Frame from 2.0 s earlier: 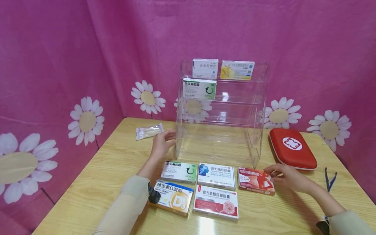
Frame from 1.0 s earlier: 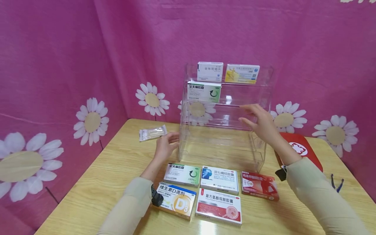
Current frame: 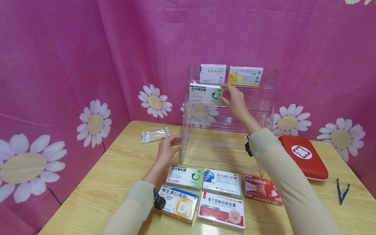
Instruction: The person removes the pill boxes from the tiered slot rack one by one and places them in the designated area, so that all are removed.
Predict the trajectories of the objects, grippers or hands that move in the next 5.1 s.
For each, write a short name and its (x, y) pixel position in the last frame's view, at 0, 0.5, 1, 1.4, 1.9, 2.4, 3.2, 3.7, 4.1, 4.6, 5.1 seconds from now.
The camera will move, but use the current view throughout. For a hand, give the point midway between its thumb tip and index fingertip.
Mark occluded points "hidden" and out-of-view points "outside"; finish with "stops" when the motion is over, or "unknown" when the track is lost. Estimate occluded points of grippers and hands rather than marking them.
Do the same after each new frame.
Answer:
green and white medicine box: (206, 95) (211, 94) (226, 87) (243, 95) (269, 116) (293, 148) (308, 180) (317, 190) (317, 195) (317, 198) (311, 199)
right hand: (221, 93) (227, 92) (244, 88) (262, 96) (288, 118) (310, 150) (321, 177) (329, 184) (324, 186) (321, 189) (323, 186)

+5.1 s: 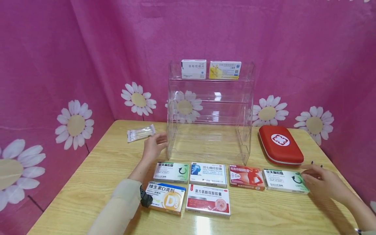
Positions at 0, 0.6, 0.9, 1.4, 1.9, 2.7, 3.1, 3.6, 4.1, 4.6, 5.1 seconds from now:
yellow and white medicine box: (225, 70) (225, 70) (225, 70) (225, 70) (225, 70) (225, 71) (227, 63) (236, 71) (249, 108) (254, 154) (253, 183)
right hand: (298, 170) (277, 138) (267, 112) (249, 80) (239, 68) (235, 69) (238, 63) (248, 71) (261, 107) (263, 150) (264, 178)

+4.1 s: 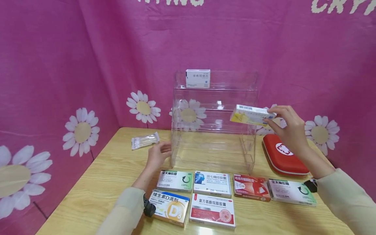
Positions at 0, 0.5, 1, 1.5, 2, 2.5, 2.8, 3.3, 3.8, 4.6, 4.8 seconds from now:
yellow and white medicine box: (253, 116) (259, 162) (258, 192) (260, 206) (258, 213) stops
right hand: (265, 115) (268, 159) (269, 187) (269, 199) (266, 205) (266, 205) (265, 206) (263, 185) (245, 140) (218, 85) (217, 79)

